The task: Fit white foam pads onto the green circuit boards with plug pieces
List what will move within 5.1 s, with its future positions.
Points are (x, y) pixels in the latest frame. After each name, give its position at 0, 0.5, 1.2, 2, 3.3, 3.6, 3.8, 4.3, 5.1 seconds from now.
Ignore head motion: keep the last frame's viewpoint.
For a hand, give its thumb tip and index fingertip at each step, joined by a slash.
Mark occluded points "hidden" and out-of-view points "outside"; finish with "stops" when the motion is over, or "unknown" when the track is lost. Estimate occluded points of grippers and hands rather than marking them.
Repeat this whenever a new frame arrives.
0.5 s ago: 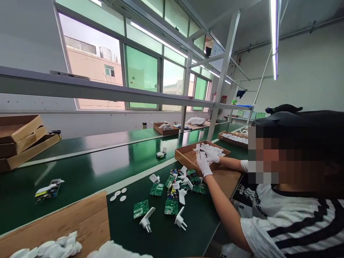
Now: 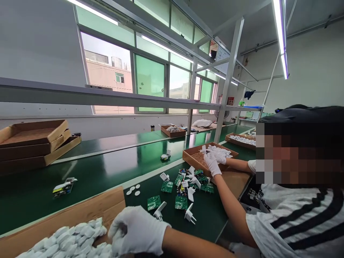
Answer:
green circuit board with white plug: hidden (93, 224) (114, 244) (117, 247) (117, 245) (117, 247) (118, 246) (114, 242) (127, 211)
white foam pad: hidden (121, 194) (121, 235) (120, 250) (119, 244) (117, 252) (118, 248) (119, 240) hidden
right hand: (109, 254)/(110, 247) (121, 201)/(125, 196) (127, 227)/(121, 227) (117, 249)/(104, 238) (113, 238)/(107, 234) (113, 234)/(105, 235) unknown

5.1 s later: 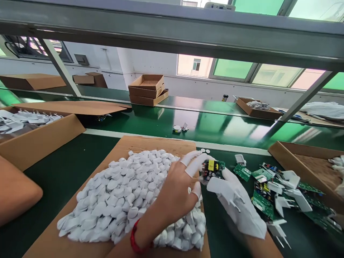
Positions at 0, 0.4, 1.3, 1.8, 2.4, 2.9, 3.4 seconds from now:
green circuit board with white plug: (213, 170) (190, 160) (173, 151) (178, 155) (179, 156) (188, 164) (186, 165)
white foam pad: hidden hidden (175, 150) (180, 154) (181, 156) (192, 164) hidden
white foam pad: hidden hidden hidden hidden (209, 189) (212, 181) (222, 188)
left hand: (194, 183)/(205, 157) (196, 170)/(193, 151) (168, 148)/(180, 144) (172, 151)/(183, 149) (176, 152)/(183, 148) (190, 160)/(193, 156) (184, 172)/(184, 152)
right hand: (225, 180)/(213, 167) (199, 184)/(195, 192) (197, 186)/(200, 189) (198, 209)/(193, 204) (202, 176)/(200, 179) (213, 175)/(210, 170) (226, 180)/(221, 174)

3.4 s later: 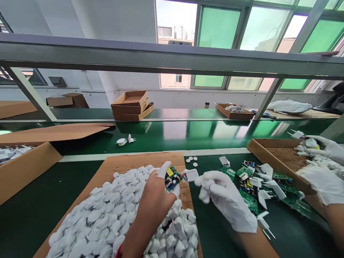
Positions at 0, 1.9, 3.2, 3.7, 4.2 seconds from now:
green circuit board with white plug: (173, 178) (198, 238) (194, 240) (197, 212) (206, 220)
white foam pad: (204, 195) (217, 245) hidden (206, 205) (211, 215)
left hand: (171, 186)/(170, 166) outside/(198, 176) outside/(200, 184) (202, 241)/(196, 174) (205, 249)/(196, 175)
right hand: (206, 186)/(202, 181) outside/(198, 248) unknown

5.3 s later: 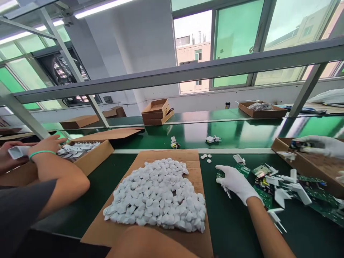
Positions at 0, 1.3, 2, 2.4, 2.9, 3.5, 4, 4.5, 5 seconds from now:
green circuit board with white plug: (221, 176) (221, 163) (179, 161) (175, 157) (180, 160) (167, 153) (159, 151) (167, 153) (180, 167)
right hand: (215, 175)/(215, 167) (214, 162)/(213, 154) (201, 178)/(199, 180) (197, 199)/(203, 196) (202, 178)/(199, 178) (196, 182)/(189, 175) (190, 193)/(182, 194) (185, 196)/(178, 197) (186, 178)/(182, 178)

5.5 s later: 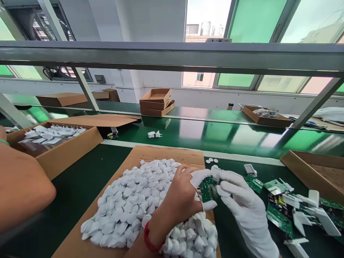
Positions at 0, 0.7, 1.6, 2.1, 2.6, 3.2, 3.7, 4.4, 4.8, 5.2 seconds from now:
green circuit board with white plug: (209, 189) (210, 193) (219, 188) (222, 194) (216, 206) (210, 199) (212, 201) (185, 166) (188, 174) (202, 183)
white foam pad: (221, 191) (217, 192) hidden hidden (220, 202) (213, 197) hidden hidden hidden hidden
left hand: (214, 198)/(213, 175) (213, 196)/(219, 186) (219, 204)/(229, 193) (218, 210)/(233, 196) (223, 216)/(231, 193) (224, 223)/(221, 177) (213, 200)/(230, 182) (181, 155)/(186, 155) (185, 156)/(192, 170) (203, 173)/(205, 177)
right hand: (221, 192)/(222, 187) (217, 189)/(223, 179) (212, 194)/(208, 172) (213, 192)/(207, 174) (219, 187)/(207, 175) (214, 193)/(201, 177) (206, 193)/(202, 172) (202, 200)/(195, 193) (212, 197)/(204, 198) (222, 213)/(212, 215)

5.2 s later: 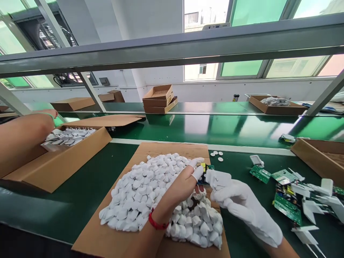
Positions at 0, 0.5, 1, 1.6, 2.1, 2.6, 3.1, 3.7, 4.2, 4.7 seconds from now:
green circuit board with white plug: (205, 173) (206, 182) (204, 177) (202, 171) (211, 183) (217, 194) (221, 216) (219, 230) (218, 227) (221, 226)
white foam pad: (217, 196) (224, 194) (224, 193) (222, 184) (222, 181) (228, 193) (236, 214) (238, 233) (236, 229) (235, 225)
left hand: (205, 164)/(208, 168) (219, 179)/(222, 188) (217, 187)/(217, 169) (204, 178)/(202, 152) (217, 198)/(218, 157) (230, 214)/(222, 157) outside/(225, 162) outside/(237, 172) outside/(238, 174) outside/(231, 164)
right hand: (224, 199)/(214, 202) (242, 192)/(229, 191) (245, 192)/(230, 189) (222, 169)/(219, 165) (219, 185)/(217, 173) (227, 186)/(226, 186) (254, 222)/(233, 203) (243, 257)/(221, 231) outside/(223, 219) outside/(216, 209)

